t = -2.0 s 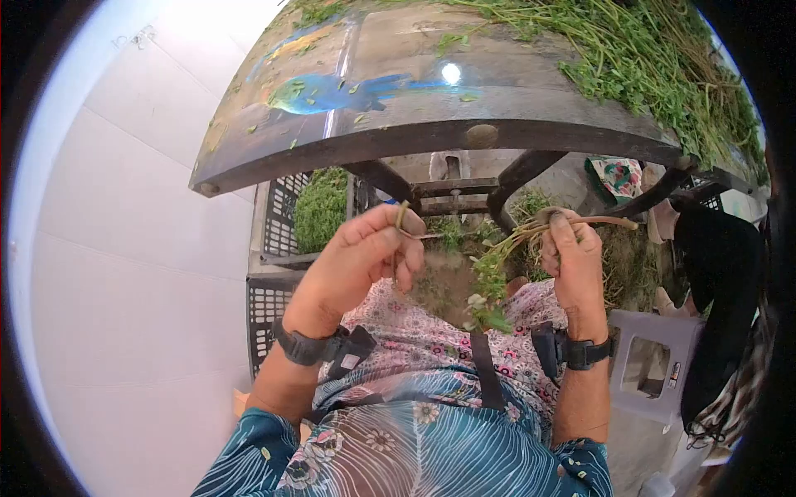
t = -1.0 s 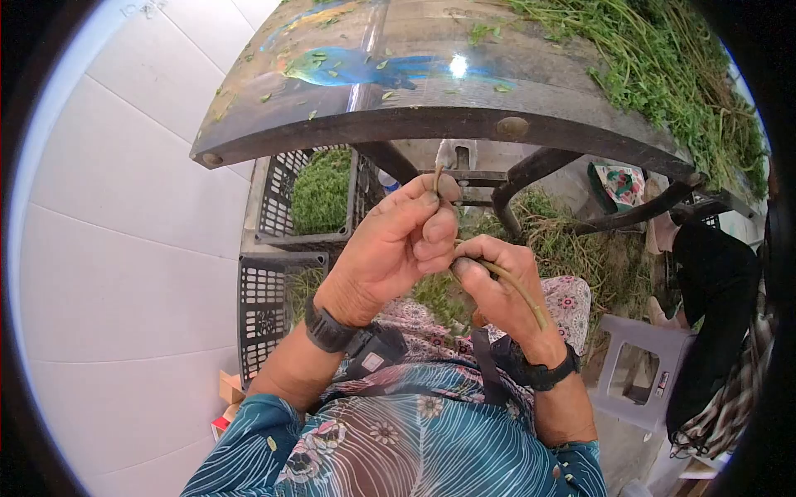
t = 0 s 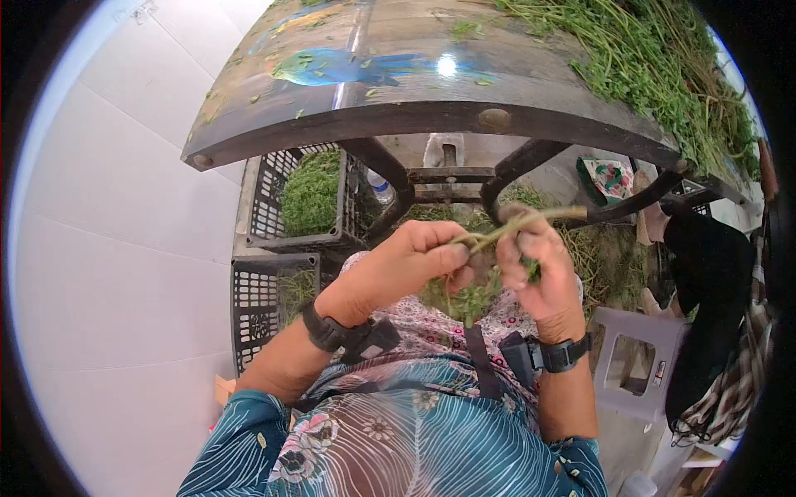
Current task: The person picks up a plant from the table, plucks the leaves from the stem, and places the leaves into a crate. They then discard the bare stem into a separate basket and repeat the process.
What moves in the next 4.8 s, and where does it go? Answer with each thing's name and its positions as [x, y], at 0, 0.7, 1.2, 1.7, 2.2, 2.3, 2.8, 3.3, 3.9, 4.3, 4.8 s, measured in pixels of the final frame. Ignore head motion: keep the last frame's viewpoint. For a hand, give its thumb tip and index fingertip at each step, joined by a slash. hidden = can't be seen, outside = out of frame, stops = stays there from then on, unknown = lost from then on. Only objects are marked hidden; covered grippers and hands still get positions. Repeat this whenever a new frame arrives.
branching plant stem with brown end: [490, 239] [455, 217] [449, 221] [455, 225] [453, 228] [455, 229] [455, 227] [456, 225] [437, 218] [422, 211] [426, 208]
handful of plucked green leaves: [531, 268] [499, 261] hidden hidden hidden [498, 276] hidden hidden [511, 262] [498, 281] [487, 282]
left hand: [463, 257]/[476, 265] [451, 231]/[457, 234] [450, 234]/[454, 241] [454, 240]/[459, 242] [454, 241]/[458, 244] [454, 245]/[459, 248] [446, 242]/[453, 249] [454, 252]/[452, 253] [449, 227]/[447, 233] [425, 209]/[437, 211] [433, 212]/[445, 218]
right hand: [522, 242]/[508, 227] [475, 261]/[475, 250] [467, 264]/[467, 248] [485, 256]/[482, 249] [476, 276]/[469, 270] [476, 275]/[471, 269] [495, 259]/[489, 252] [472, 276]/[468, 266] [519, 243]/[507, 242] [498, 251]/[489, 245] [493, 249]/[482, 248]

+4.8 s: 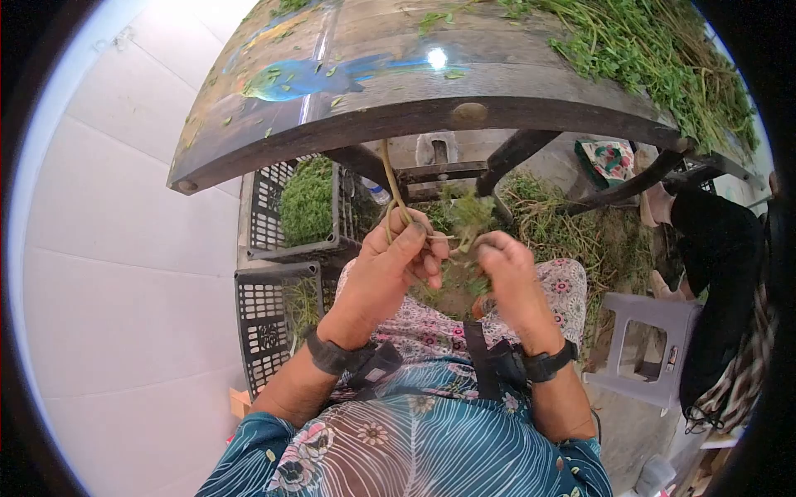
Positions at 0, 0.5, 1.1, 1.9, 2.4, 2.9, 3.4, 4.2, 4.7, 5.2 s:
branching plant stem with brown end: [405, 216] [417, 219] [409, 221] [425, 208] [446, 226] [449, 226] [440, 218] [451, 225] [451, 229] [440, 218]
handful of plucked green leaves: [480, 285] [479, 271] [488, 266] [527, 303] [520, 285] [514, 278] [558, 280] [529, 283] [550, 267] [564, 256]
left hand: [413, 219]/[427, 224] [434, 235]/[441, 238] [423, 231]/[431, 240] [428, 203]/[446, 204] [472, 256]/[472, 243] [463, 252]/[467, 251] [451, 238]/[459, 235] [457, 242]/[465, 244] [470, 250]/[471, 254] [459, 245]/[458, 242]
right hand: [483, 251]/[473, 249] [469, 273]/[466, 251] [499, 244]/[496, 241] [490, 307]/[494, 291] [501, 281]/[504, 261] [512, 272]/[504, 266] [544, 260]/[545, 255] [509, 283]/[511, 253] [507, 274]/[502, 261] [575, 236]/[567, 236]

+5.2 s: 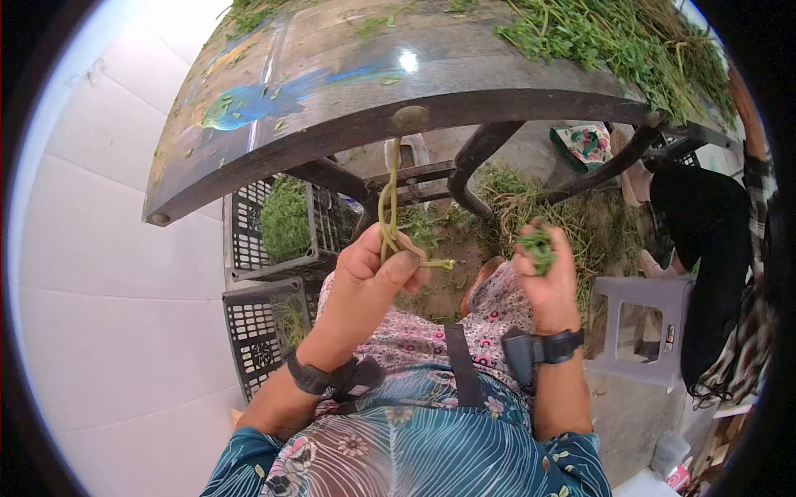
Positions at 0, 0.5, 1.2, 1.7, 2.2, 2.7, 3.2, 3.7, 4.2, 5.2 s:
branching plant stem with brown end: [392, 227] [397, 226] [379, 210] [388, 214] [385, 213] [376, 211] [376, 207] [385, 216] [384, 228] [355, 301]
handful of plucked green leaves: [537, 250] [504, 291] [471, 289] [459, 300] [449, 302] [482, 291] [442, 303] [436, 299] [515, 255] [474, 252]
left hand: [413, 253]/[414, 250] [399, 237]/[415, 240] [375, 214]/[391, 221] [381, 217]/[402, 221] [378, 216]/[396, 221] [368, 216]/[386, 219] [367, 210]/[384, 212] [382, 220]/[399, 223] [371, 235]/[389, 254] [346, 322]/[345, 329]
right hand: [547, 228]/[539, 228] [485, 259]/[478, 252] [446, 291]/[449, 270] [442, 307]/[438, 287] [436, 304]/[432, 285] [481, 266]/[471, 256] [422, 311]/[416, 295] [444, 279]/[434, 274] [521, 230]/[509, 232] [477, 227]/[464, 232]

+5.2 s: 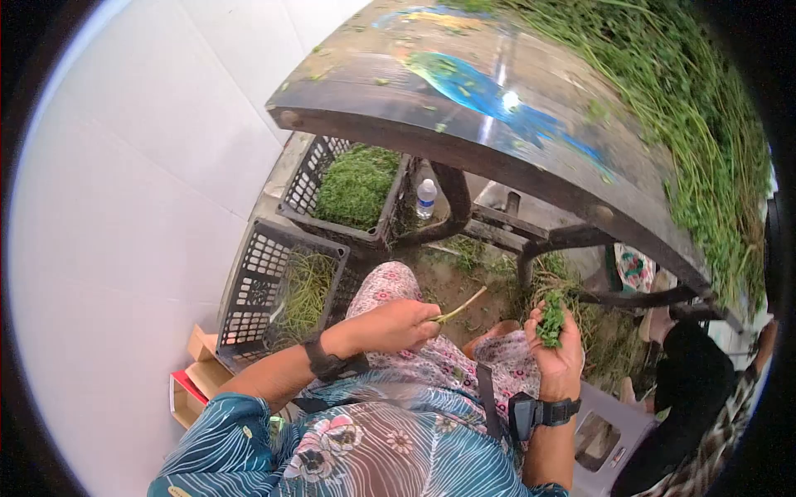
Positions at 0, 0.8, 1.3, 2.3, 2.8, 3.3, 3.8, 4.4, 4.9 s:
branching plant stem with brown end: [450, 313] [353, 283] [425, 296] hidden hidden hidden hidden hidden hidden
left hand: [434, 328]/[425, 332] [340, 307]/[344, 312] [401, 326]/[407, 311] [291, 242]/[298, 233] [460, 101]/[446, 98] [465, 82]/[451, 76] [476, 85]/[462, 86] [478, 85]/[462, 85] [460, 77]/[448, 80]
right hand: [563, 302]/[550, 301] [407, 208]/[396, 218] [441, 272]/[434, 276] [572, 298]/[563, 293] [572, 362]/[567, 359] [568, 372]/[567, 357] [565, 387]/[564, 371] [573, 366]/[565, 357] [562, 373]/[554, 365]

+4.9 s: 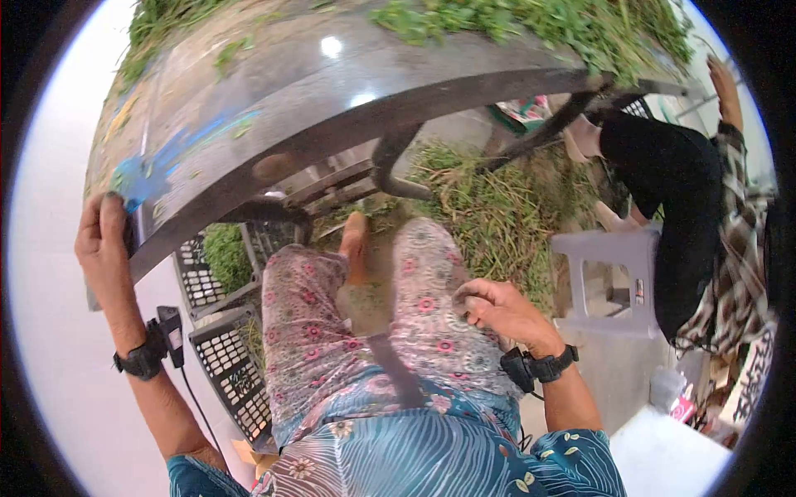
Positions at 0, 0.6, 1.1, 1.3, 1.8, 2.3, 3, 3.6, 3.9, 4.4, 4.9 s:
thick curved green stem: hidden hidden hidden hidden hidden hidden outside outside [134, 44] [90, 161] [85, 210]
left hand: [111, 199]/[118, 198] [110, 191]/[118, 202] [105, 196]/[112, 212] [107, 189]/[115, 209] [109, 196]/[115, 212] [112, 195]/[116, 208] [111, 189]/[117, 191] [111, 191]/[113, 192] [112, 192]/[113, 194] [79, 159]/[111, 134] [65, 209]/[72, 192]
right hand: [472, 303]/[461, 297] [491, 329]/[485, 331] [492, 339]/[487, 341] [494, 337]/[489, 341] [498, 322]/[493, 322] [564, 204]/[549, 195] outside outside [150, 41]/[163, 30] [120, 173]/[105, 159] [200, 87]/[202, 69]

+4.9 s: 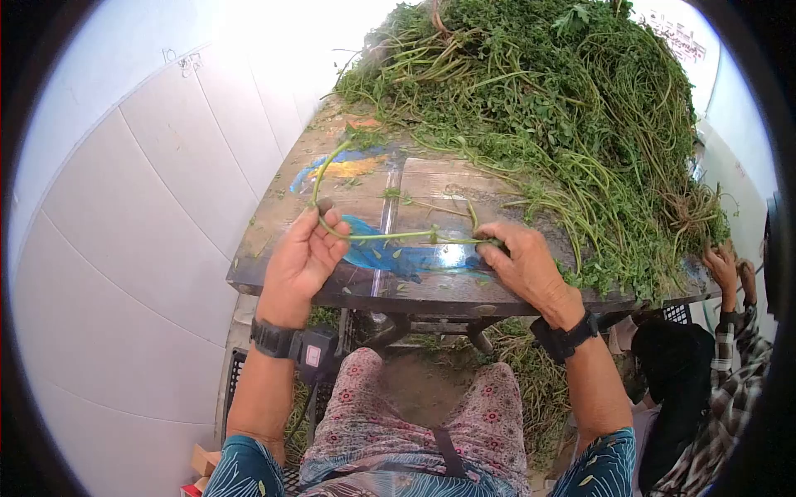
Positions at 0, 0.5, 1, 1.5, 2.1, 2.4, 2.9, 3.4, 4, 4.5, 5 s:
thick curved green stem: [348, 236] [332, 247] [419, 322] [418, 372] [449, 411] [413, 372] [409, 334] [435, 346] [430, 351] stops
thin brownish leafy sprig: hidden [539, 168] [426, 332] [404, 392] [440, 395] [398, 377] [407, 371] [426, 381] [429, 377] [430, 382] [429, 384]
left hand: [309, 208]/[325, 204] [323, 249]/[345, 252] [418, 356]/[428, 344] [403, 399]/[408, 388] [430, 407]/[436, 397] [395, 358]/[403, 357] [392, 351]/[399, 349] [420, 366]/[423, 366] [412, 365]/[415, 367] [418, 370]/[418, 373] [423, 375]/[423, 377]
right hand: [485, 249]/[483, 235] [546, 190]/[539, 179] [447, 348]/[442, 333] [422, 411]/[422, 395] [450, 393]/[445, 378] [509, 367]/[506, 355] [568, 374]/[562, 374] [459, 398]/[456, 388] [501, 378]/[497, 370] [460, 399]/[469, 386] [461, 397]/[463, 388]

